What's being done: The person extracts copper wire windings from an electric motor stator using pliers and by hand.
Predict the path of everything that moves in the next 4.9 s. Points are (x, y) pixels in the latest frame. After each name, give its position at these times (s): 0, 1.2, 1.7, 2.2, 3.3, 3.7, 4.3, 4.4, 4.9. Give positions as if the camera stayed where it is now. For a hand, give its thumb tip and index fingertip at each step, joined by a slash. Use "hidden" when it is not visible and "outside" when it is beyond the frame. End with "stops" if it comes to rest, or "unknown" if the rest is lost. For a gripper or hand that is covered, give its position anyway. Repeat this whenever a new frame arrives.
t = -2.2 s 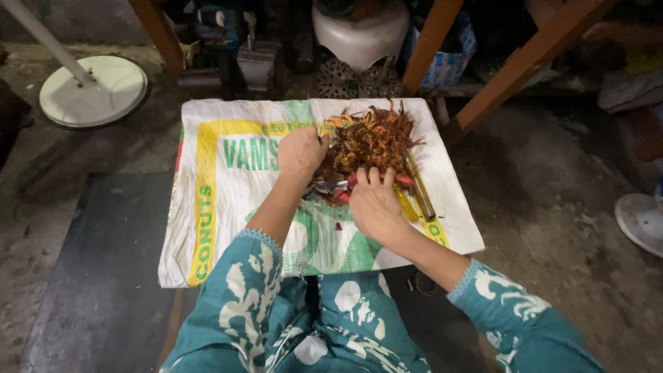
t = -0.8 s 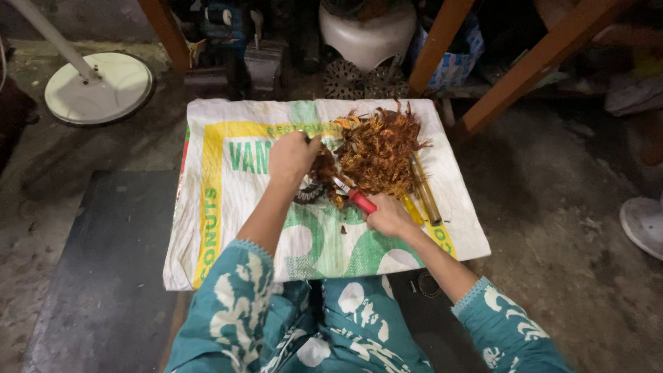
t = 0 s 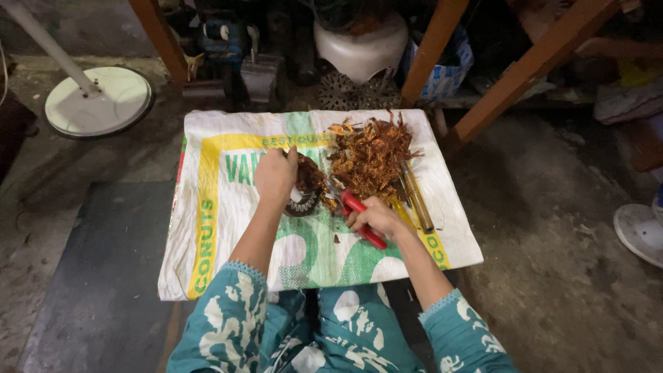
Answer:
red-handled pliers: (354, 208) (337, 228) (349, 218) (344, 220) (352, 204) (352, 221) (355, 216) (354, 217) (353, 211)
left hand: (295, 148)/(284, 161) (278, 184)/(280, 178) (280, 184)/(282, 182) (280, 183)/(282, 184) (280, 182)/(284, 186) stops
right hand: (356, 227)/(351, 224) (352, 250)/(352, 240) (354, 239)/(359, 228) (347, 244)/(352, 231) (363, 221)/(363, 213) (361, 247)/(365, 237) (362, 238)/(367, 223) (357, 243)/(365, 230) (361, 226)/(367, 218)

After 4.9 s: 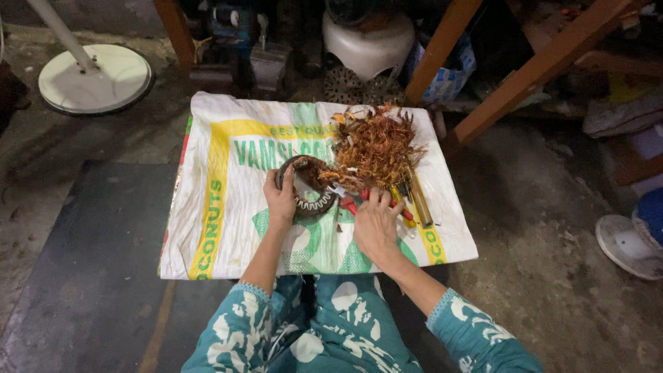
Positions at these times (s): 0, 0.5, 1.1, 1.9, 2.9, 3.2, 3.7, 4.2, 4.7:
red-handled pliers: (358, 201) (352, 206) (350, 225) (358, 215) (342, 213) (348, 213) (353, 217) (367, 195) (370, 201)
left hand: (291, 169)/(292, 175) (289, 166)/(290, 173) (284, 173)/(285, 170) (287, 170)/(289, 170) (290, 171)/(288, 170) (286, 171)/(286, 171) (279, 173)/(282, 171) (292, 175)/(298, 171) (321, 157)/(316, 159)
right hand: (365, 217)/(371, 209) (364, 219)/(366, 217) (363, 245)/(359, 242) (370, 237)/(374, 228) (356, 228)/(356, 221) (359, 235)/(361, 235) (362, 243)/(359, 241) (378, 218)/(368, 208) (371, 211)/(365, 207)

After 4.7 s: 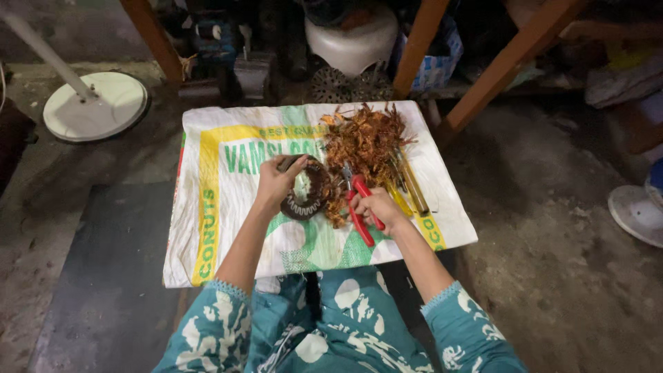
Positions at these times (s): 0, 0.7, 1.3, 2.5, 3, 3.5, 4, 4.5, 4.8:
ring-shaped motor stator: (304, 188) (304, 188) (304, 185) (311, 181) (318, 178) (316, 179) (318, 178) (318, 182) (318, 185)
red-handled pliers: (358, 199) (372, 200) (354, 226) (346, 223) (349, 223) (354, 216) (355, 186) (343, 185) (342, 185)
left hand: (305, 160)/(301, 162) (303, 160)/(292, 161) (301, 155)/(283, 155) (311, 157)/(295, 153) (321, 160)/(305, 156) (322, 161)/(308, 157) (324, 161)/(311, 157) stops
right hand: (360, 208)/(355, 205) (380, 210)/(360, 196) (354, 240)/(351, 238) (365, 237)/(356, 226) (365, 238)/(358, 223) (369, 234)/(368, 228) (364, 201)/(367, 196) (354, 203)/(358, 189) (349, 199)/(353, 186)

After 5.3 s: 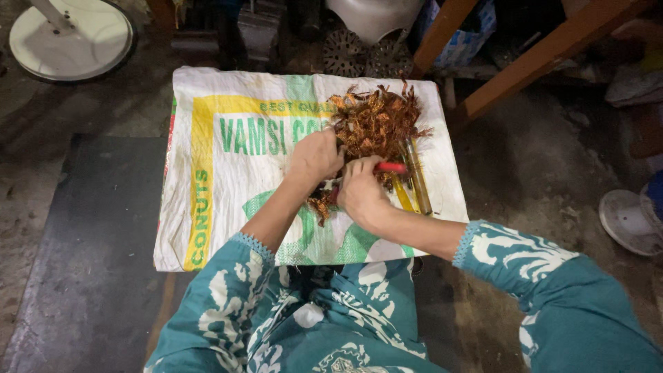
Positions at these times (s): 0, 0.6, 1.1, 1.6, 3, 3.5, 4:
ring-shaped motor stator: (328, 169) (326, 167) (316, 163) (303, 159) (313, 162) (320, 161) (321, 164)
red-handled pliers: (354, 178) (354, 186) (352, 186) (346, 187) (352, 200) (356, 203) (355, 183)
left hand: (343, 146)/(328, 145) (341, 159)/(326, 146) (335, 170)/(332, 143) (318, 149)/(312, 135) (317, 146)/(301, 139) (327, 149)/(313, 139) (327, 149)/(314, 143)
right hand: (357, 192)/(358, 172) (366, 197)/(366, 189) (367, 204)/(362, 189) (360, 199)/(353, 187) (366, 218)/(361, 197) (372, 225)/(368, 213) (361, 202)/(367, 184)

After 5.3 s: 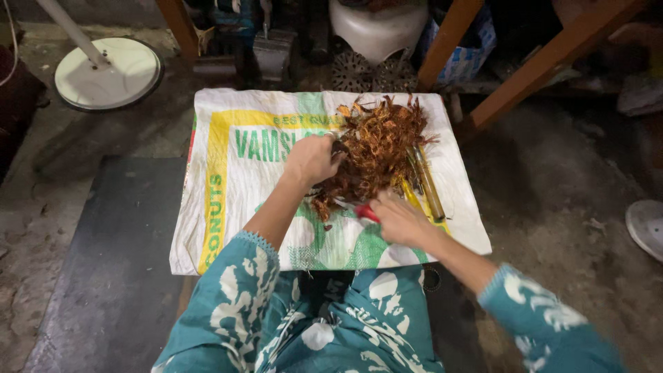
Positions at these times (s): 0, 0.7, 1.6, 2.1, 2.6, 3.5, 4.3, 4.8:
ring-shaped motor stator: (329, 168) (315, 169) (311, 175) stops
red-handled pliers: (364, 211) (387, 207) stops
left hand: (343, 155)/(330, 146) (318, 145)/(304, 148) (296, 161)/(294, 163) (297, 164)/(295, 164) (297, 165)/(295, 167) (298, 164)/(295, 165) stops
right hand: (389, 222)/(377, 208) (395, 212)/(396, 209) (332, 176)/(342, 175) (347, 174)/(348, 180) (357, 160)/(358, 170) (327, 176)/(337, 155) (329, 162)/(336, 163) (337, 148)/(340, 159)

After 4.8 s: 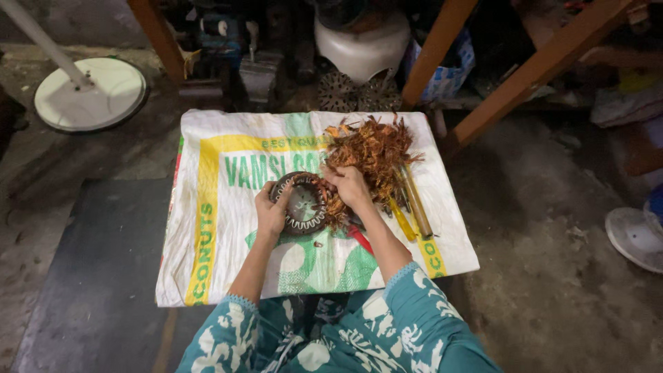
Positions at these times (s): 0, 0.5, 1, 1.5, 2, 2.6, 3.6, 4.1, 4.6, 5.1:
right hand: (325, 172)/(328, 181) (324, 166)/(333, 190) (313, 191)/(323, 166) (319, 193)/(310, 177) (317, 189)/(314, 183) (312, 187)/(319, 185) (364, 168)/(353, 176) (336, 179)/(350, 172) (319, 230)/(318, 209) (345, 211)/(347, 209)

